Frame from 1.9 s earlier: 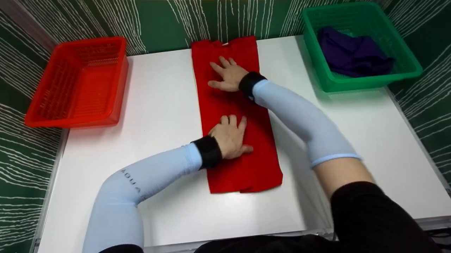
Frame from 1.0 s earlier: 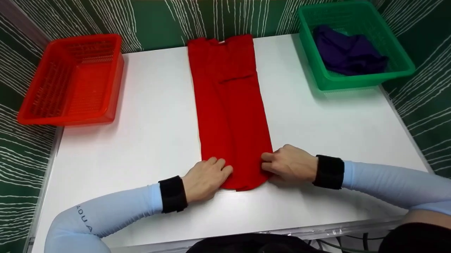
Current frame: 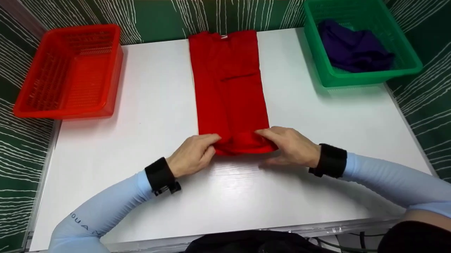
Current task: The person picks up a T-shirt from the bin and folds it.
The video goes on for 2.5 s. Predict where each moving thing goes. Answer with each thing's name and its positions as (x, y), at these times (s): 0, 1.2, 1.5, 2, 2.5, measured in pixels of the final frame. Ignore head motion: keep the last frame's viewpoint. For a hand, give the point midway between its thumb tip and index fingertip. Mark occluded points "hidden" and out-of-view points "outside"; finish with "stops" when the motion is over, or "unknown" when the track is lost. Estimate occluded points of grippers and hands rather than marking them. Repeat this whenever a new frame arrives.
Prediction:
red T-shirt: (230, 97) (227, 78) stops
left hand: (226, 146) (213, 68) (240, 93) (234, 102) unknown
right hand: (269, 148) (258, 63) (236, 88) (249, 91) unknown

